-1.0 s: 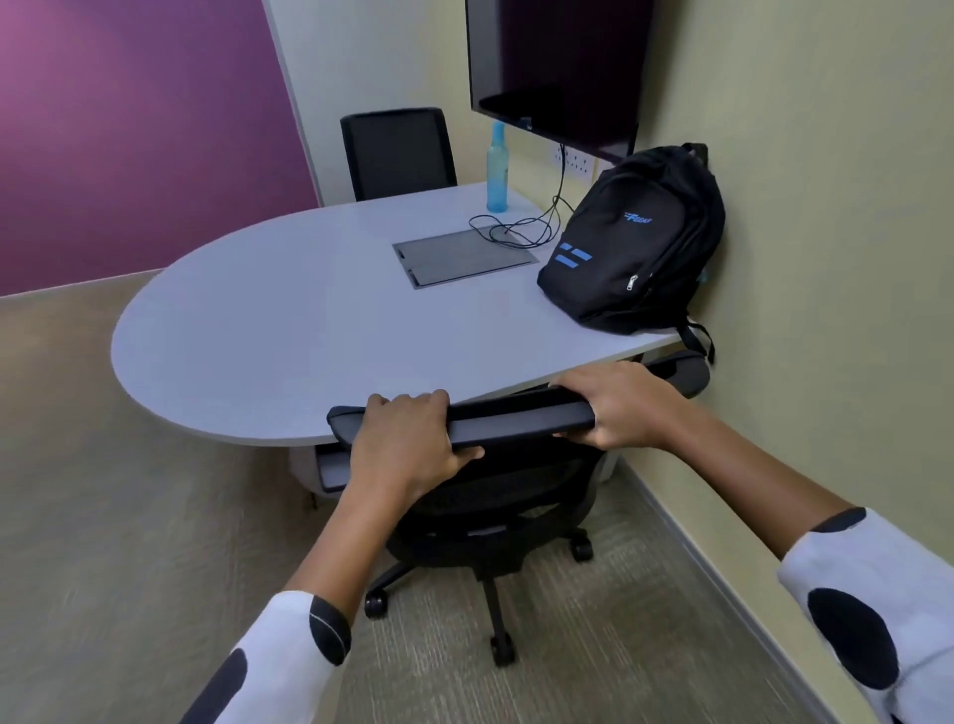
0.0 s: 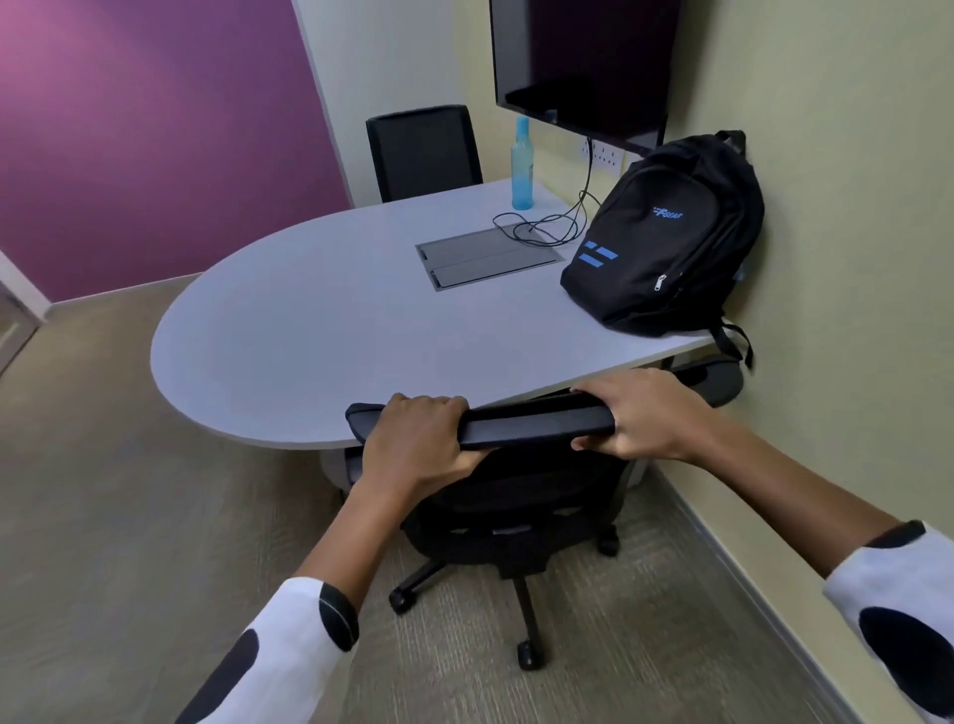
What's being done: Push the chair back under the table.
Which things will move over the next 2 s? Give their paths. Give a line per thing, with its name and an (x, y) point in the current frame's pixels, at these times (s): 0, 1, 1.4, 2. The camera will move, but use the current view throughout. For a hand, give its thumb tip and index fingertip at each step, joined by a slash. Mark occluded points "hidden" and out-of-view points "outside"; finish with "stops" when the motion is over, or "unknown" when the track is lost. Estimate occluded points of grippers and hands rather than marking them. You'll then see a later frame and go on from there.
black mesh-back office chair: (510, 487) (583, 396) (595, 376) (598, 377)
left hand: (499, 437)/(464, 415) (579, 354)/(541, 344) (596, 332)/(548, 323) (602, 337)/(550, 305)
right hand: (571, 440)/(568, 386) (636, 346)/(623, 317) (640, 325)/(629, 301) (641, 328)/(629, 295)

